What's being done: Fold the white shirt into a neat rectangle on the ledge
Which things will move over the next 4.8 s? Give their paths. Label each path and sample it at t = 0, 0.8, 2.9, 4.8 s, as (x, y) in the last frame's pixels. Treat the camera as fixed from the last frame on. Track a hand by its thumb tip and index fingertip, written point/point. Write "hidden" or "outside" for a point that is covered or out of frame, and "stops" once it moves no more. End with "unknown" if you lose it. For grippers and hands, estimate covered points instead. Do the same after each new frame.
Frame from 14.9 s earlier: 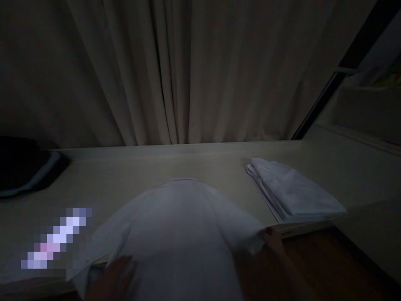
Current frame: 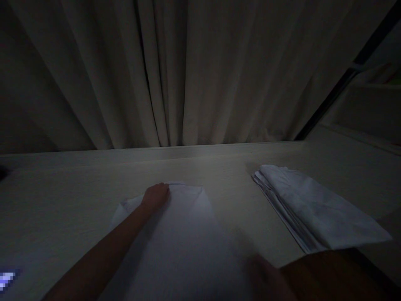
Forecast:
white short-sleeved shirt: (175, 272) (183, 252) (163, 276) outside
left hand: (169, 192)/(168, 193) (197, 202)/(188, 183) (126, 196)/(124, 199) outside

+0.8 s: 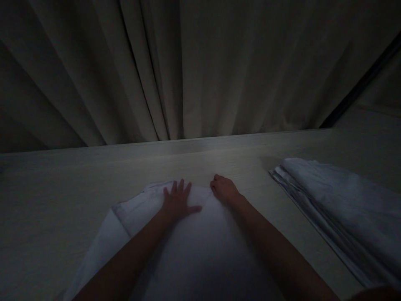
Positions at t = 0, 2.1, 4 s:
white short-sleeved shirt: (185, 276) outside outside
left hand: (202, 208)/(190, 183) (112, 202)/(111, 205) unknown
right hand: (213, 186)/(213, 188) (211, 198)/(209, 193) outside

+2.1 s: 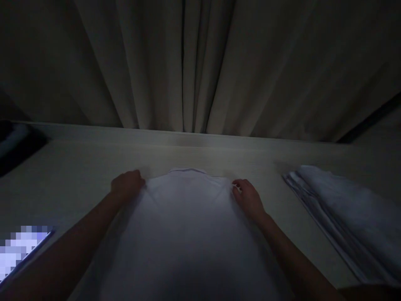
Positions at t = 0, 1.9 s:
white short-sleeved shirt: (187, 268) outside
left hand: (150, 177)/(147, 179) outside
right hand: (234, 187)/(231, 183) outside

